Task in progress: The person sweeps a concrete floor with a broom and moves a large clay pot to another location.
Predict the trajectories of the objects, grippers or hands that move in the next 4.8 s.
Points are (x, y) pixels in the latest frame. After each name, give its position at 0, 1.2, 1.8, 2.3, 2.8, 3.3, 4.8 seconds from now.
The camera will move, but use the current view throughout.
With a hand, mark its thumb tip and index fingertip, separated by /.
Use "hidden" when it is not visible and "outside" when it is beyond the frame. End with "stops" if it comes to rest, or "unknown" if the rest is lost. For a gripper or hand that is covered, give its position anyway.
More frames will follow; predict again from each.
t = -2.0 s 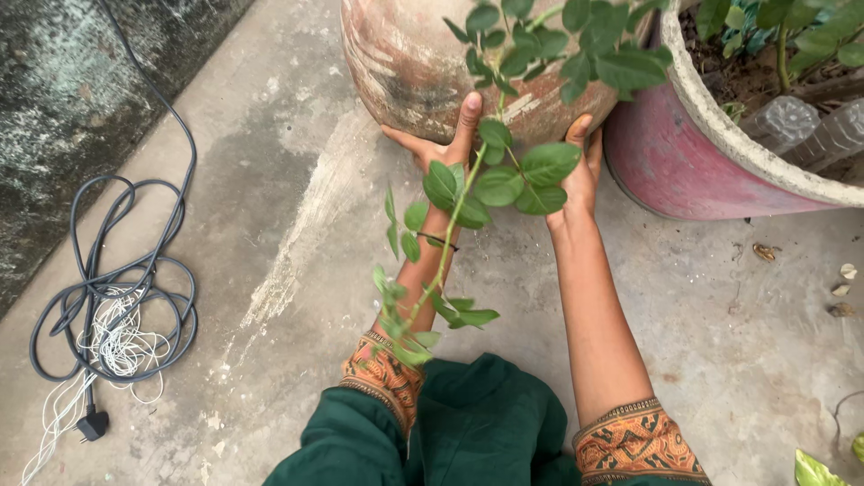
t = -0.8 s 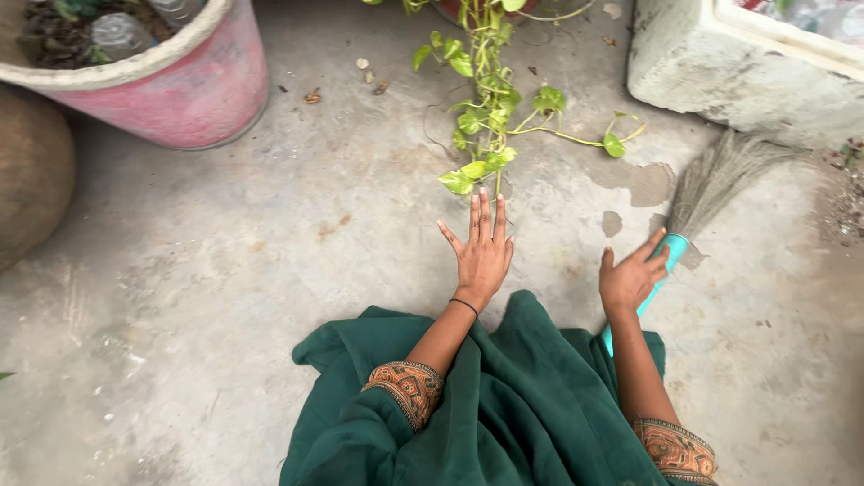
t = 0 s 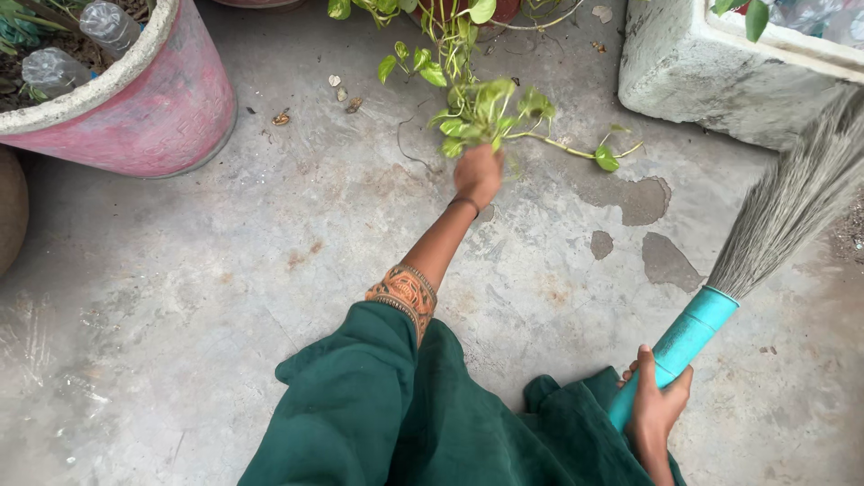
grass broom with turquoise handle: (710, 308) (563, 337) (421, 257) (376, 206) (420, 214) (400, 222) (459, 319)
trailing pothos vine: (479, 111) (524, 97) (512, 110) (553, 110) (521, 112) (511, 79) (488, 79)
left hand: (500, 155)/(492, 160) (662, 78)/(654, 69) (571, 141)/(566, 135) (647, 124)/(646, 92) (592, 140)/(589, 116) (598, 13)/(588, 22) (523, 15)/(507, 5)
right hand: (642, 347)/(654, 357) (573, 370)/(596, 368) (413, 284)/(433, 260) (375, 251)/(390, 229) (424, 255)/(443, 232) (468, 346)/(480, 324) (484, 362)/(504, 321)

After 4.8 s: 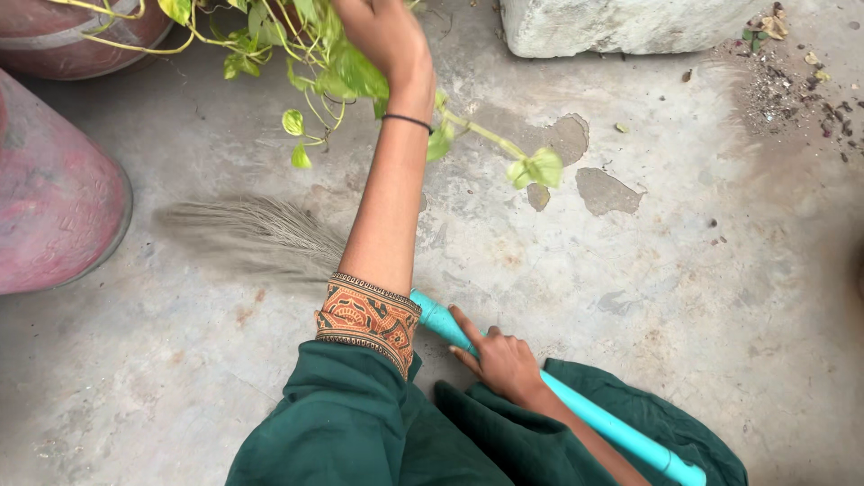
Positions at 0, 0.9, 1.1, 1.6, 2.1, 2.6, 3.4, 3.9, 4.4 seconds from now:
grass broom with turquoise handle: (429, 311) (598, 278) (665, 254) (624, 292) (584, 308) (559, 293) (495, 228) (449, 208) (439, 226)
trailing pothos vine: (351, 74) (376, 138) (462, 71) (462, 71) (441, 52) (268, 121) (242, 147) stops
left hand: outside (383, 109)/(354, 139) (463, 138)/(434, 102) (445, 156)/(459, 113) (435, 108)/(426, 67) (266, 167)/(263, 161) (387, 248)/(376, 198) (346, 250)/(322, 195) (351, 240)/(326, 187)
right hand: (464, 345)/(471, 299) (599, 322)/(626, 292) (649, 306)/(687, 282) (622, 333)/(650, 307) (596, 357)/(617, 328) (579, 345)/(600, 307) (508, 269)/(526, 234) (470, 245)/(480, 207) (470, 258)/(476, 219)

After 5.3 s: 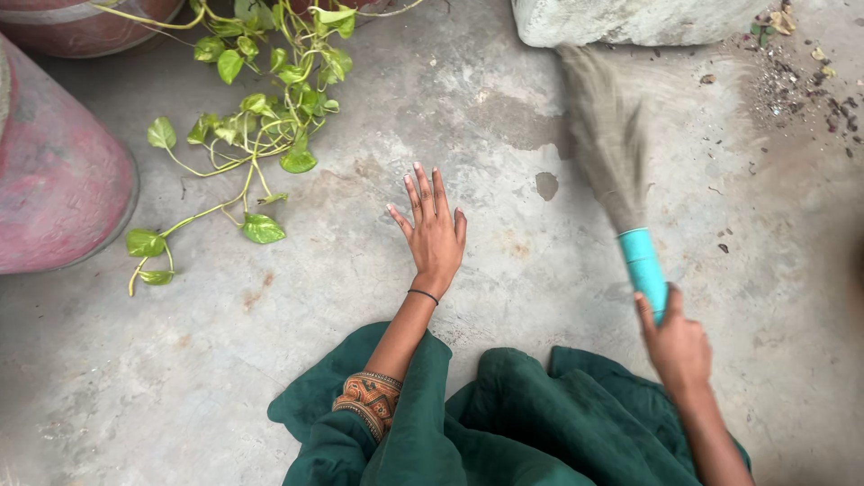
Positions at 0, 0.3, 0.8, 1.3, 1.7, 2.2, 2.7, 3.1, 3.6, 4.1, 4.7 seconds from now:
grass broom with turquoise handle: (637, 250) (564, 316) (532, 317) (634, 264) (585, 248) (536, 242) (515, 221) (556, 204) (802, 231) outside outside
left hand: (456, 210)/(433, 170) (487, 212)/(473, 173) (494, 207)/(471, 170) (424, 199)/(385, 170) (380, 205)/(340, 168) (335, 284)/(311, 242) (419, 202)/(413, 154) (477, 156)/(465, 105) (623, 138)/(587, 48) outside unknown
right hand: (632, 301)/(665, 287) (581, 358)/(604, 334) (561, 359)/(586, 327) (618, 316)/(653, 304) (581, 292)/(609, 273) (554, 284)/(576, 255) (542, 256)/(557, 226) (598, 243)/(601, 208) outside outside outside

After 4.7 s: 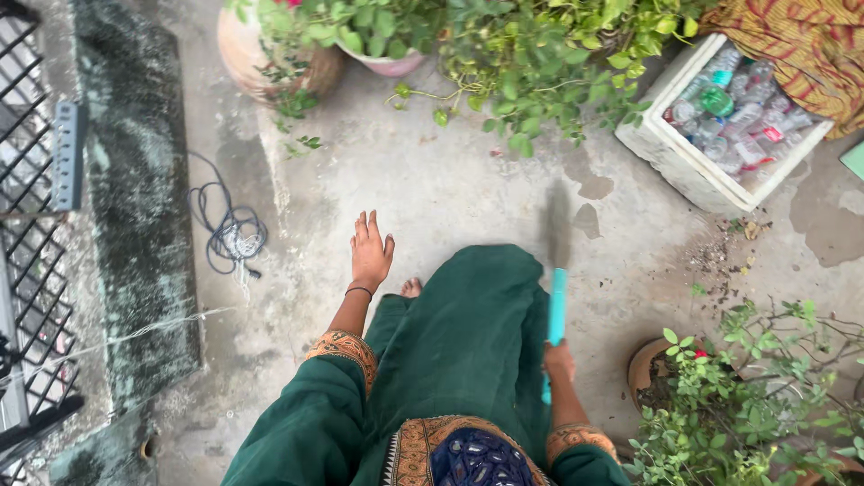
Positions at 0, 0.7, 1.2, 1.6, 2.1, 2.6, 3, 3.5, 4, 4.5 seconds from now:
grass broom with turquoise handle: (559, 283) (314, 300) (422, 225) (412, 170) (295, 232) (406, 169) (306, 136) (434, 152) (386, 192) (444, 208)
left hand: (389, 239)/(370, 214) (310, 298)/(288, 291) (262, 325)/(246, 322) (286, 261)/(267, 248) (274, 207)/(261, 187) (189, 190)/(179, 170) (198, 166)/(187, 144) (235, 132)/(227, 110) (321, 157)/(341, 147) (340, 153)/(358, 147)
right hand: (545, 335)/(556, 339) (382, 339)/(381, 314) (434, 291)/(444, 288) (417, 273)/(440, 252) (332, 257)/(333, 238) (358, 228)/(382, 232) (316, 211)/(335, 200) (373, 234)/(404, 229) (377, 263)/(403, 255) (368, 273)/(394, 278)

